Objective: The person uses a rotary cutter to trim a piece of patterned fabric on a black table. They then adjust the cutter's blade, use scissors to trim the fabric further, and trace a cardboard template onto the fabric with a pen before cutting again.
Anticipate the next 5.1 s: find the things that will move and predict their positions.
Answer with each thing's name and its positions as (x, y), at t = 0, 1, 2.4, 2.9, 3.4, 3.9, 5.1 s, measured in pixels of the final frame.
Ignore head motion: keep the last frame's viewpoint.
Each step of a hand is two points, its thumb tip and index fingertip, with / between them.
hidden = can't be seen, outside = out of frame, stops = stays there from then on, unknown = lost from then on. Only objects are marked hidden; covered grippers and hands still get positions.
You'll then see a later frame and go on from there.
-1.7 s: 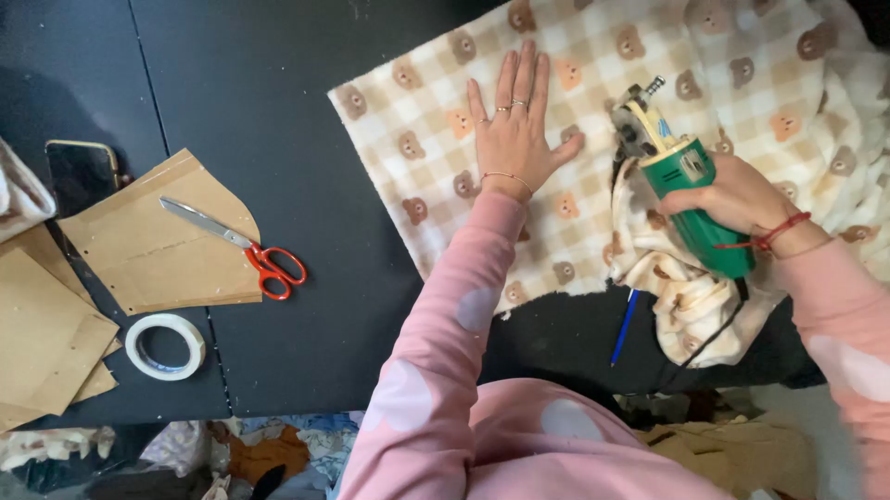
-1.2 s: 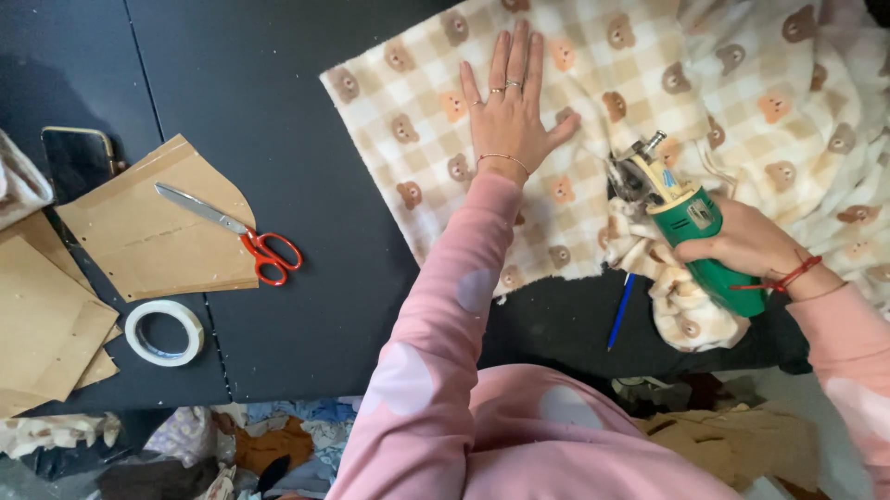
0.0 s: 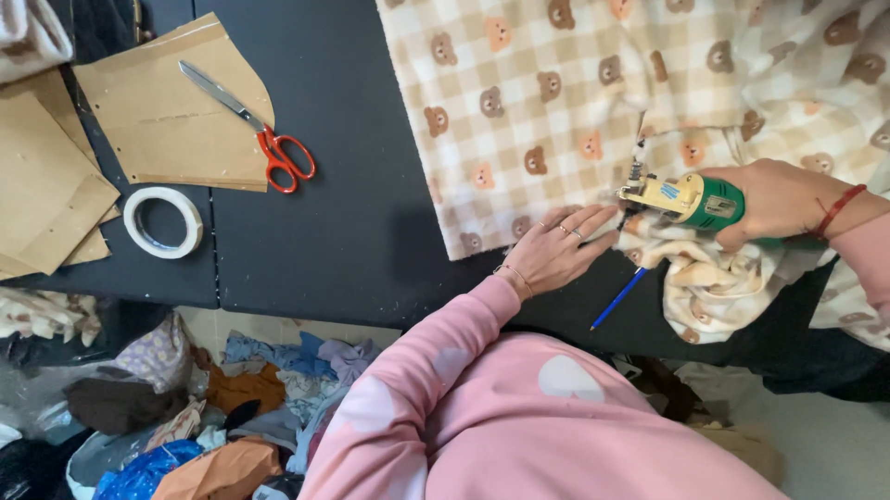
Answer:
green electric rotary cutter: (699, 201) (658, 198) (629, 191) (628, 194) (613, 188) (624, 193) (599, 183)
left hand: (590, 255)/(613, 234) (583, 252)/(608, 225) (581, 269)/(605, 224) (579, 270)/(607, 229) (580, 264)/(604, 227) (573, 270)/(603, 233) (572, 266)/(603, 228)
right hand: (721, 248)/(689, 185) (678, 240)/(652, 180) (650, 233)/(633, 184) (647, 236)/(622, 179) (632, 231)/(615, 182) (640, 233)/(624, 181) (619, 225)/(599, 172)

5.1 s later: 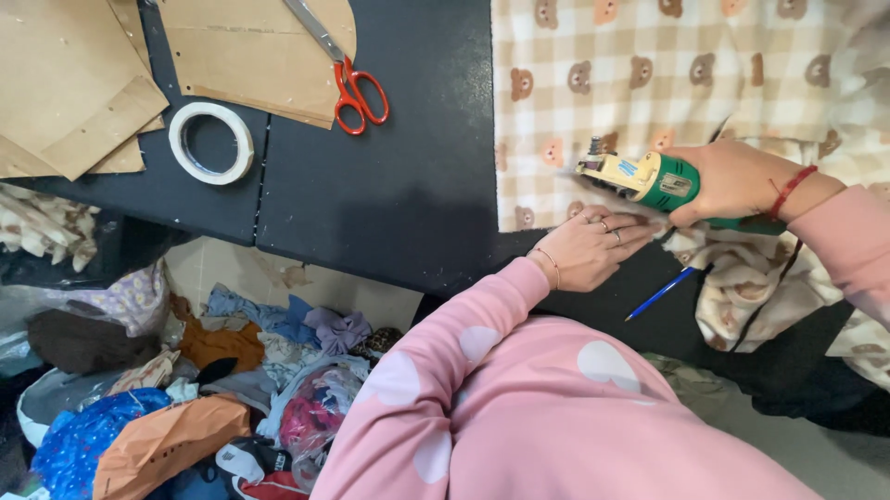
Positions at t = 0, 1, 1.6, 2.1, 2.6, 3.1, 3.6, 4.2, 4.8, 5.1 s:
green electric rotary cutter: (659, 182) (667, 178) (626, 168) (590, 159) (552, 156) (684, 180) (777, 264) (701, 269) (729, 330) (721, 333)
narrow strip of bear-print fabric: hidden (573, 217) (573, 217) (573, 217) (573, 217) (573, 217) (400, 308) hidden hidden hidden
left hand: (612, 262)/(653, 229) (557, 231)/(578, 199) (558, 232)/(573, 208) (557, 232)/(570, 207) (558, 231)/(568, 213) (516, 254)/(527, 242) (328, 278)/(339, 278) (271, 270)/(268, 261) (672, 435)/(653, 343) (670, 433)/(634, 347)
right hand: (673, 227)/(659, 172) (681, 222)/(664, 167) (639, 210)/(624, 162) (610, 202)/(588, 152) (578, 197)/(558, 152) (646, 229)/(658, 162) (740, 294)/(753, 260) (694, 267)/(675, 236) outside outside

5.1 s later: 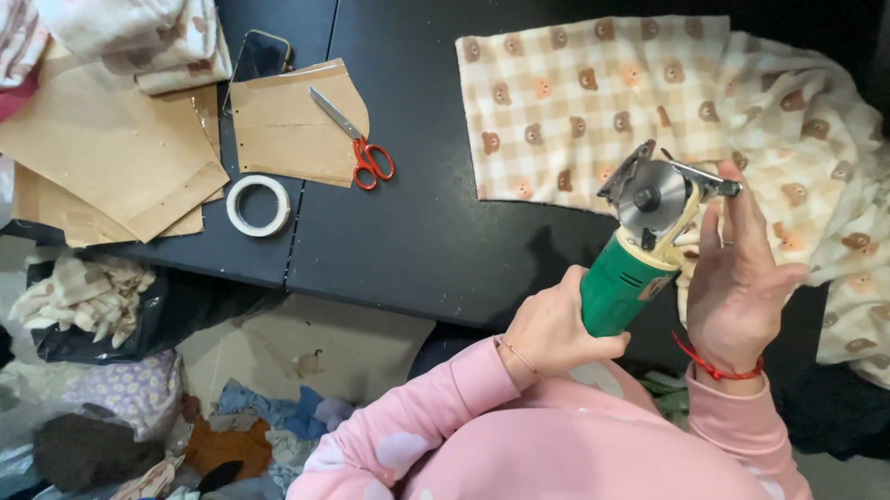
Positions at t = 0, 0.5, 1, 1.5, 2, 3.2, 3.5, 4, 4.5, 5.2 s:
green electric rotary cutter: (636, 256) (633, 253) (629, 251) (627, 250) (628, 252) (567, 277) (434, 263) (165, 339) (52, 446) (37, 463)
large cardboard template: (114, 144) (114, 144) (114, 144) (114, 144) (114, 144) (114, 144) (114, 144) (114, 144) (114, 144) outside
left hand: (624, 339)/(587, 289) (624, 336)/(584, 282) (620, 332)/(583, 277) (620, 331)/(581, 277) (621, 331)/(579, 277) (568, 335)/(528, 292) (463, 323)/(420, 296) (197, 369)/(174, 346) (68, 444)/(61, 430) (52, 457)/(42, 446)
right hand: (812, 269)/(736, 178) (758, 261)/(721, 183) (791, 249)/(725, 186) (787, 241)/(717, 189) (780, 245)/(716, 194) (677, 269)/(624, 208) (454, 234)/(412, 206) (75, 298)/(76, 271) (121, 293)/(96, 285) (128, 275)/(131, 271)

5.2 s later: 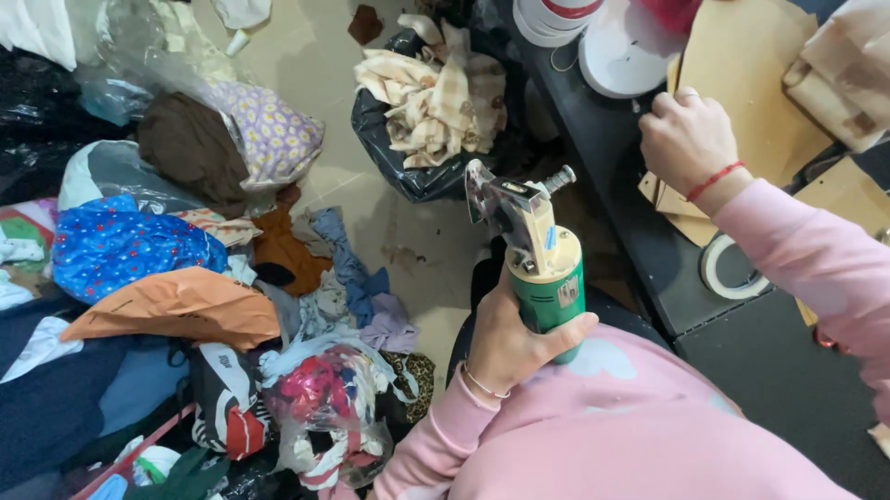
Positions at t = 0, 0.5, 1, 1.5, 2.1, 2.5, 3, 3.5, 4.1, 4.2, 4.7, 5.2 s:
green electric rotary cutter: (540, 264) (522, 266) (548, 223) (545, 212) (560, 201) (561, 203) (558, 200) (558, 193) (557, 194) (556, 195) (555, 197) (544, 196)
thin metal pin: hidden hidden hidden hidden (619, 157) (613, 161) (604, 163) (598, 152) (592, 133) (591, 129) (581, 119) (593, 125)
large cardboard template: (751, 97) (781, 85) stops
left hand: (591, 322)/(546, 247) (574, 319)/(534, 257) (580, 267)/(550, 206) (599, 249)/(547, 178) (614, 246)/(530, 187) (613, 245)/(530, 186) (612, 242)/(529, 182) (611, 238)/(533, 181) (610, 236)/(529, 177) (609, 236)/(529, 179) (607, 238)/(531, 184) (599, 234)/(526, 194)
right hand: (653, 133)/(659, 135) (648, 103)/(649, 88) (681, 76)/(686, 82) (673, 73)/(682, 66) (650, 158)/(651, 147) (641, 163)/(640, 150) (629, 166)/(636, 147) (621, 164)/(626, 148) (604, 142)/(614, 137) (604, 134)/(616, 136) (589, 127)/(596, 125) (620, 125)/(620, 125)

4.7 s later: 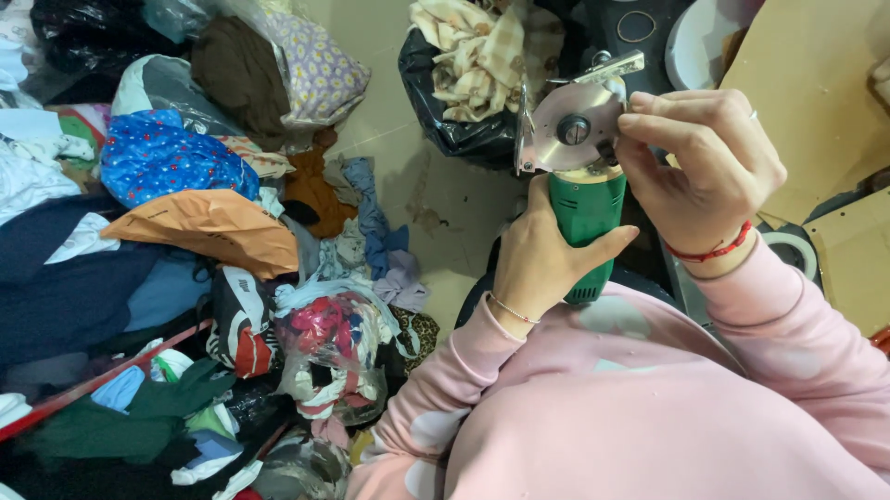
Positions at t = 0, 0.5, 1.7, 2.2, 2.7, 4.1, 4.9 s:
green electric rotary cutter: (584, 187) (572, 186) (563, 184) (554, 190) stops
thin metal pin: (620, 107) (632, 114) (682, 19) (607, 66) (583, 103) (628, 50) (614, 140)
left hand: (634, 235)/(560, 172) (626, 231)/(553, 183) (617, 229)/(550, 181) (608, 227)/(534, 177) (609, 229)/(534, 166) (617, 234)/(546, 169) (612, 231)/(540, 170)
right hand: (628, 116)/(635, 114) (662, 116)/(662, 116) (673, 31)/(685, 29) (634, 45)/(661, 42) (607, 101)/(635, 106) (657, 54)/(681, 54) (637, 142)/(669, 126)

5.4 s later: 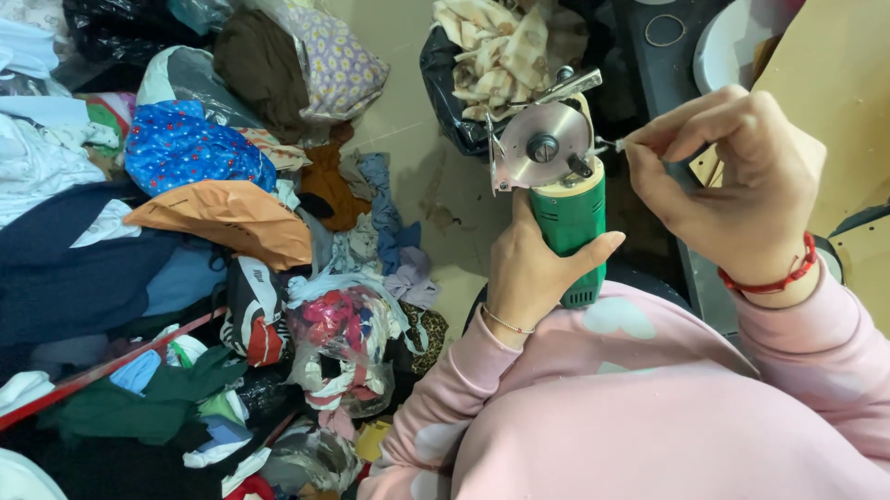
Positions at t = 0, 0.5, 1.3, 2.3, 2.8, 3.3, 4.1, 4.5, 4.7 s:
thin metal pin: (609, 143) (598, 152) (605, 121) (607, 158) hidden hidden (525, 156) (536, 158) (532, 173)
right hand: (632, 155)/(678, 155) (628, 158)/(666, 144) (628, 135)/(674, 155) (635, 160)/(673, 145) (608, 180)/(640, 165) (581, 173)/(603, 154) (553, 186)/(559, 185) (569, 185)/(574, 180) (566, 196)/(564, 192)

